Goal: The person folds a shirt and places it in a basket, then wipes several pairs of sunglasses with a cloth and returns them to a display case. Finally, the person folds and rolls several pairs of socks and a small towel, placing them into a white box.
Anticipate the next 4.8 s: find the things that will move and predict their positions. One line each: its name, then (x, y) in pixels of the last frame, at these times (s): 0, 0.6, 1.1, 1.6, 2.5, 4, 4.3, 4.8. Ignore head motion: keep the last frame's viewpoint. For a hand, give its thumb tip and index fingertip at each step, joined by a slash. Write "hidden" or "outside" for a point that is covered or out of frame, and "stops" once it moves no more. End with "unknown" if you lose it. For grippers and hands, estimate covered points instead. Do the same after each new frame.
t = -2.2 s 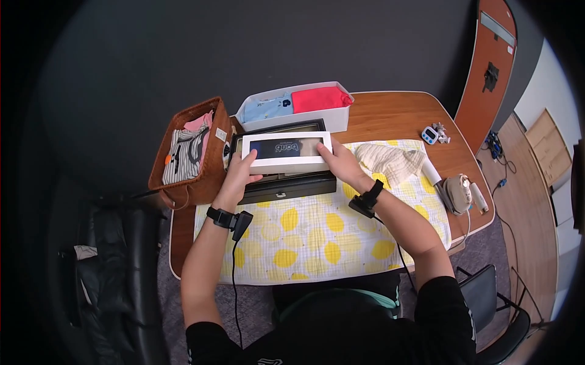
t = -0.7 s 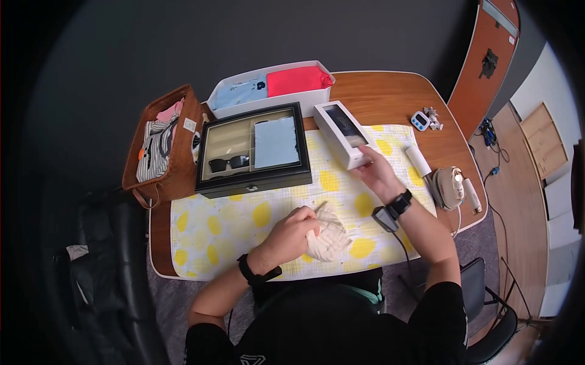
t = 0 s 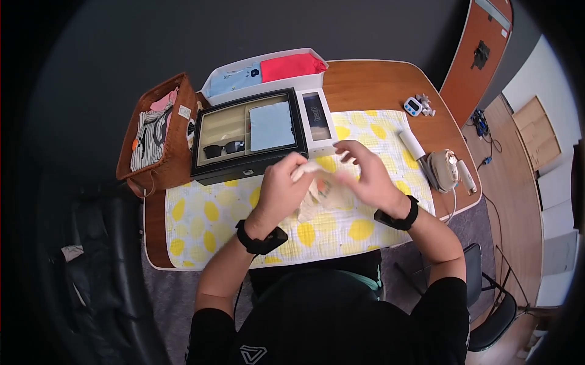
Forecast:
small cream muslin towel: (315, 193) (315, 165) (280, 166) (286, 189) (311, 191) (296, 163) (290, 163) (300, 158)
left hand: (311, 171)/(308, 167) (279, 138)/(281, 133) (231, 121)/(238, 125) (206, 165)/(209, 176) (302, 184)/(305, 170) (261, 126)/(261, 119) (260, 123)/(260, 119) (264, 117)/(266, 112)
right hand: (335, 170)/(338, 151) (343, 138)/(344, 138) (351, 138)/(346, 140) (387, 173)/(375, 170) (328, 164)/(323, 157) (335, 149)/(336, 134) (332, 156)/(332, 146) (345, 134)/(340, 133)

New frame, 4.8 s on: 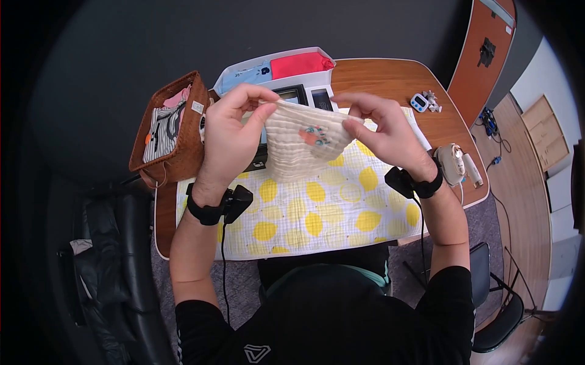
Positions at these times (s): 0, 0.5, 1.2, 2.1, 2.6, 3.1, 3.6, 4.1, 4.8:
small cream muslin towel: (304, 140) (315, 142) (323, 166) (319, 140) (320, 145) (324, 144) (321, 150) (314, 155) (331, 181)
left hand: (272, 103)/(274, 99) (269, 101)/(280, 104) (305, 152)/(307, 133) (293, 130)/(290, 117) (290, 119)/(302, 124) (296, 134)/(304, 116) (290, 134)/(305, 123) (284, 126)/(297, 134) (311, 156)/(316, 155)
right hand: (348, 120)/(343, 119) (339, 132)/(324, 106) (333, 143)/(324, 139) (345, 132)/(345, 125) (341, 116)/(334, 127) (346, 117)/(339, 123) (344, 126)/(341, 125) (340, 136)/(331, 143) (344, 160)/(343, 159)

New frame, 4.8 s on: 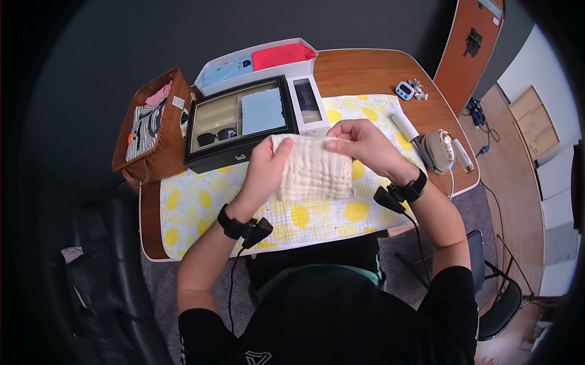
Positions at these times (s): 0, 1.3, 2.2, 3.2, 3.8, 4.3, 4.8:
small cream muslin towel: (314, 169) (309, 183) (306, 173) (305, 172) stops
left hand: (293, 143)/(298, 142) (307, 209)/(290, 168) (286, 165)/(291, 167) (280, 160)/(286, 164) (280, 160)/(286, 162) stops
right hand: (327, 146)/(326, 145) (319, 205)/(321, 162) (315, 162)/(313, 156) (316, 153)/(313, 152) stops

